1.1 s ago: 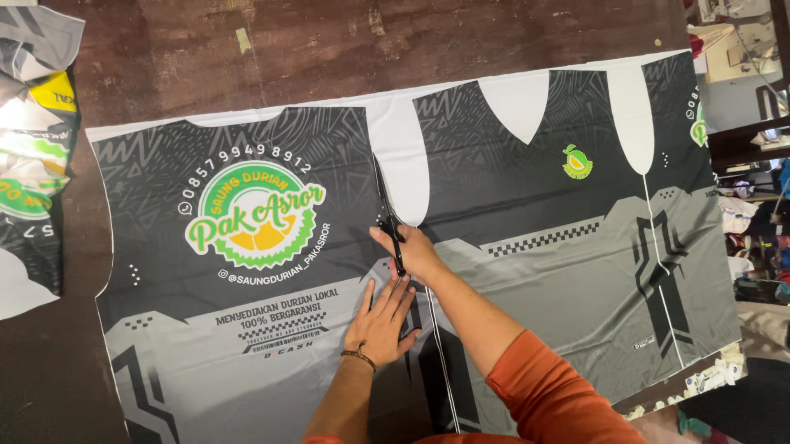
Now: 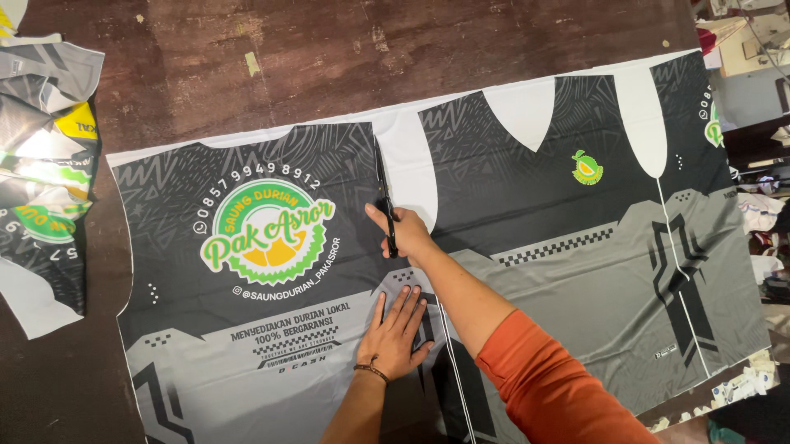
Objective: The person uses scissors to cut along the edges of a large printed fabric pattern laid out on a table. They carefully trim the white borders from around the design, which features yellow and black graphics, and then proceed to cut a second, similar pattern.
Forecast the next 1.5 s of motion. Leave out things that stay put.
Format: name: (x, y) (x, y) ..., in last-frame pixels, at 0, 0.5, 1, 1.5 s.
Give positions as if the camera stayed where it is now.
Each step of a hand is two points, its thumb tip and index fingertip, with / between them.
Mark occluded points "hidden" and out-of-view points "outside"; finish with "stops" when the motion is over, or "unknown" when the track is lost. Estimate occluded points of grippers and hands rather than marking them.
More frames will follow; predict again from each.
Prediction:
black scissors: (386, 202) (382, 181) (383, 164) (394, 318)
black and gray jersey panel with large green logo: (279, 296) (279, 296) (279, 296) (281, 350)
left hand: (432, 342)/(424, 300) (433, 342)/(425, 300) (434, 346)/(424, 300) (325, 408)/(288, 375)
right hand: (367, 205)/(377, 223) (363, 182)/(374, 201) (366, 171)/(378, 187) (397, 340)/(413, 322)

